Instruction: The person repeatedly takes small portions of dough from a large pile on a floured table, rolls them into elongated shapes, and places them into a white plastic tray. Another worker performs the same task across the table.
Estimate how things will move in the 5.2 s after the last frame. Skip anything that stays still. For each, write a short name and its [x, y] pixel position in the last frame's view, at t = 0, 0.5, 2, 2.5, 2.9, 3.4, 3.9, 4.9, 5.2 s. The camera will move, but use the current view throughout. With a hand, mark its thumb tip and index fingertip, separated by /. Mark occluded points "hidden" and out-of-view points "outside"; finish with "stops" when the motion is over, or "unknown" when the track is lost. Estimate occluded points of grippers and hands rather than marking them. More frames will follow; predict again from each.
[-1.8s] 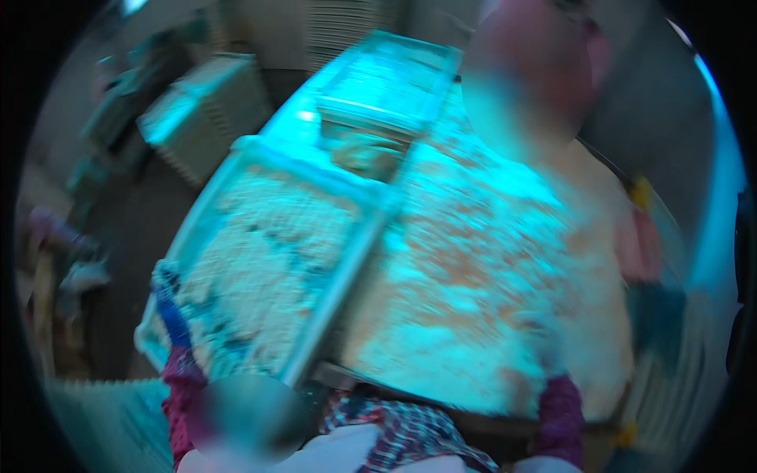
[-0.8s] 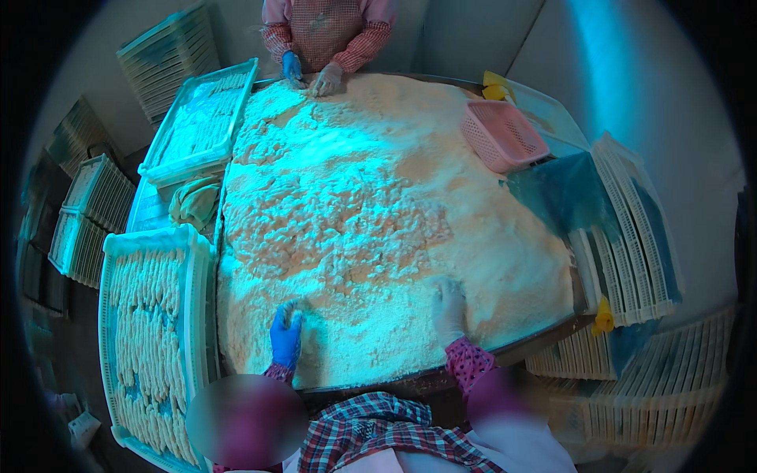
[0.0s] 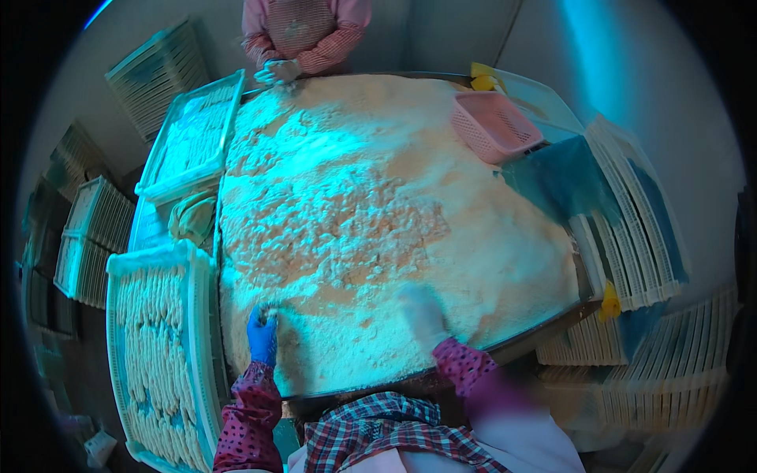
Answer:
floured dough strips: [267, 315] [303, 323] [339, 327] [351, 327] [322, 335] [283, 342] [310, 326] [354, 324] [345, 328]
left hand: [276, 315]/[272, 305] [308, 334]/[304, 312] [328, 323]/[349, 306] [339, 326]/[344, 298] [301, 320]/[316, 307] [262, 331]/[274, 315] [281, 313]/[285, 292] [353, 339]/[350, 315] [345, 340]/[351, 310]
right hand: [401, 307]/[397, 300] [370, 327]/[370, 311] [337, 345]/[335, 327] [342, 339]/[328, 311] [330, 331]/[329, 302] [349, 344]/[345, 334] [331, 325]/[318, 316] [381, 325]/[379, 283] [359, 373]/[358, 314]

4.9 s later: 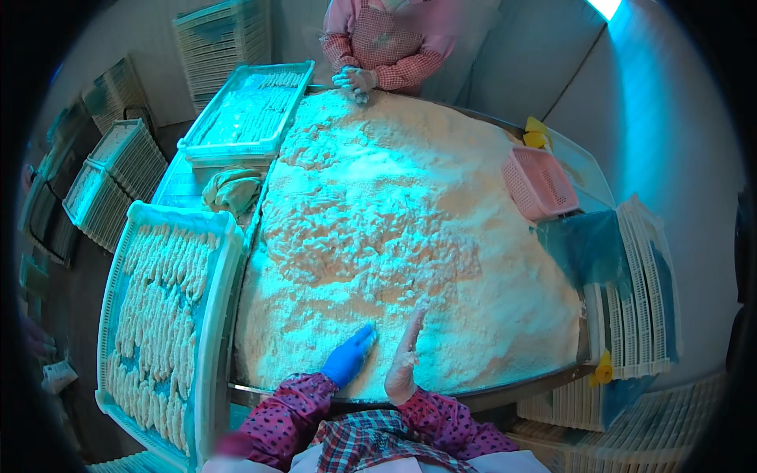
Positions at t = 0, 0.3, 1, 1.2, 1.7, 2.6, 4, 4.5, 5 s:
floured dough strips: [374, 339] [376, 341] [334, 334] [289, 356] [120, 295] hidden hidden hidden hidden
floured dough strips: hidden hidden hidden hidden hidden hidden [371, 334] [350, 333] [366, 338]
left hand: [369, 353]/[372, 330] [370, 353]/[380, 326] [315, 318]/[339, 306] [263, 333]/[292, 322] [110, 285]/[125, 287] [282, 340]/[272, 302] [359, 340]/[366, 329] [352, 347]/[361, 334] [357, 347]/[362, 330]
right hand: [416, 346]/[418, 307] [385, 387]/[394, 332] [326, 326]/[345, 280] [306, 253]/[308, 233] [308, 214]/[303, 212] [378, 371]/[378, 354] [405, 332]/[408, 322] [421, 324]/[421, 320] [393, 340]/[393, 321]

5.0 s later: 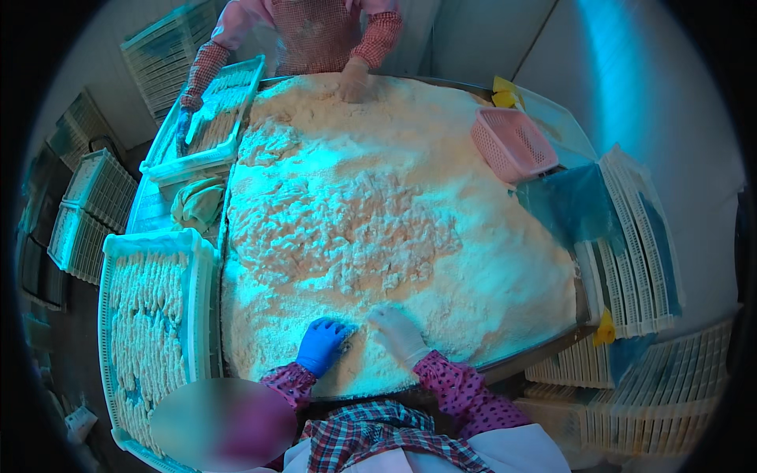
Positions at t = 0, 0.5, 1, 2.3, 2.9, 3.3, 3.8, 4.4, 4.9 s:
floured dough strips: [351, 331] [330, 338] [361, 330] [313, 335] [296, 352] [325, 336] [359, 336] [369, 323] [364, 341]
left hand: [345, 341]/[346, 323] [322, 320]/[335, 315] [323, 351]/[323, 321] [306, 322]/[310, 312] [272, 334]/[290, 317] [318, 336]/[326, 304] [351, 388]/[347, 314] [374, 327]/[374, 301] [356, 380]/[356, 312]
right hand: [380, 329]/[377, 309] [404, 317]/[402, 306] [342, 344]/[334, 313] [385, 333]/[380, 327] [338, 384]/[330, 376] [330, 370]/[325, 336] [366, 359]/[371, 319] [392, 340]/[406, 303] [344, 363]/[351, 318]

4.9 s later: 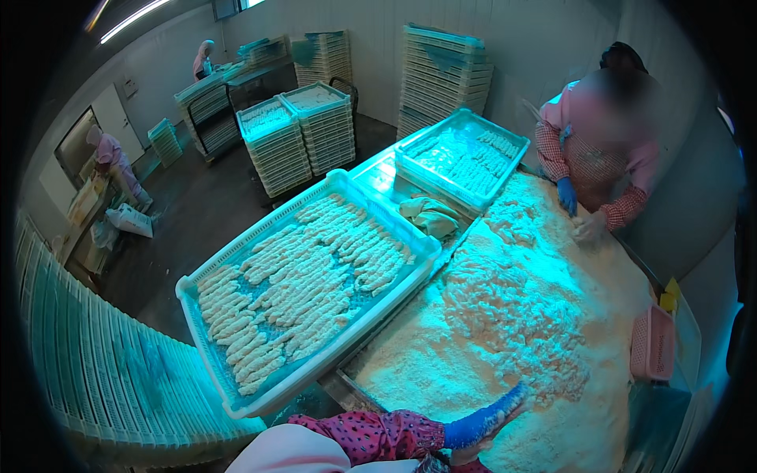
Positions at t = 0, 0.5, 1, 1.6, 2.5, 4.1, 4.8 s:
floured dough strips: [503, 416] [385, 331] [256, 213] [335, 289] [343, 276] hidden hidden
left hand: [490, 437]/[519, 394] [371, 311]/[394, 304] [242, 196]/[266, 201] [333, 303]/[347, 277] [356, 285]/[369, 271] [449, 367]/[458, 325] [156, 317]/[168, 299]
right hand: [469, 421]/[495, 395] [467, 400]/[489, 371] [472, 396]/[491, 370] [464, 387]/[487, 367] [468, 395]/[490, 375] unknown

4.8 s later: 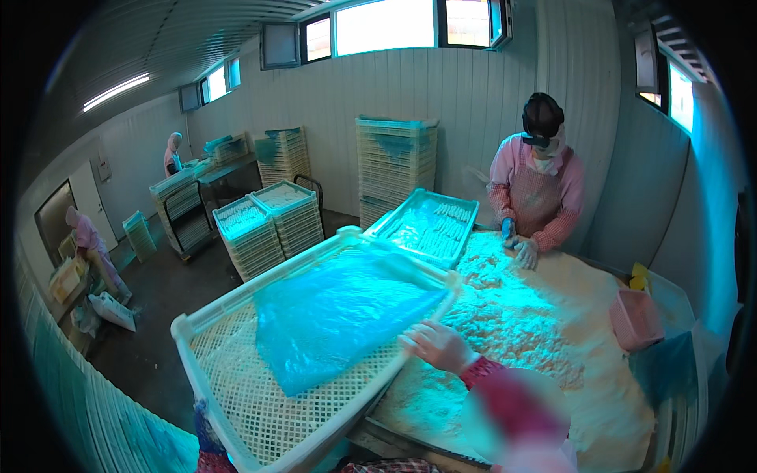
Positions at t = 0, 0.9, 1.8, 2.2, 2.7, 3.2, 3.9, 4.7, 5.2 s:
blue plastic liner sheet: [337, 317] [330, 328] [344, 347] [328, 318] [231, 258] [293, 322] [305, 350] [317, 330] [317, 330]
floured dough strips: hidden hidden hidden hidden hidden hidden hidden [408, 408] [477, 426]
left hand: [191, 386]/[197, 373] [220, 416]/[196, 406] [351, 329]/[367, 305] [282, 239]/[286, 238] [130, 319]/[120, 303] [263, 425]/[264, 417] [276, 400]/[265, 376] [407, 408]/[408, 404] [483, 426]/[476, 425]
right hand: [415, 347]/[404, 337] [394, 318]/[406, 304] [384, 341]/[382, 330] [396, 305]/[392, 291] [324, 237]/[318, 235] [389, 311]/[385, 311] [387, 337]/[400, 330] [535, 426]/[550, 419] [548, 406]/[554, 407]

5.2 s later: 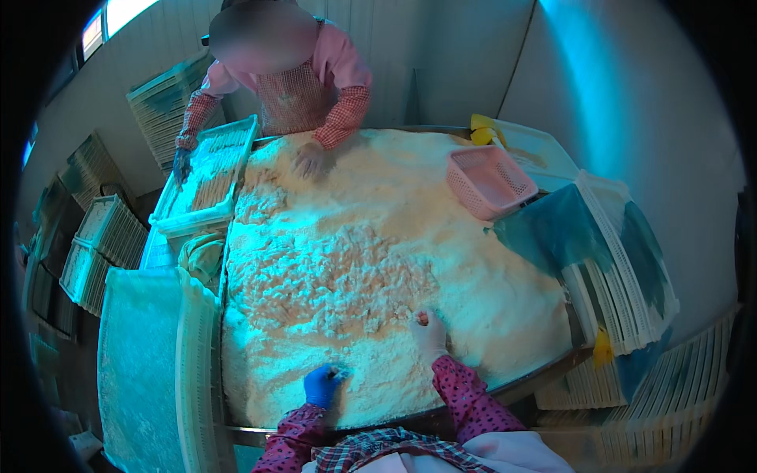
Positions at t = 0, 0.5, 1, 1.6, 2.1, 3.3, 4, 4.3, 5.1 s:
floured dough strips: [339, 374] [361, 352] [385, 351] [359, 354] [387, 344] [376, 362] [356, 358] [375, 357] [368, 365]
left hand: [345, 372]/[338, 372] [365, 356]/[362, 342] [388, 359]/[389, 349] [360, 357]/[359, 341] [387, 356]/[384, 344] [376, 369]/[382, 351] [359, 368]/[363, 351] [379, 359]/[376, 349] [348, 349]/[369, 338]
right hand: [408, 320]/[417, 317] [403, 332]/[415, 323] [409, 316]/[415, 313] [423, 334]/[425, 327] [390, 345]/[397, 343] [415, 370]/[424, 348] [427, 342]/[428, 331] [412, 358]/[413, 345] [394, 359]/[391, 348]

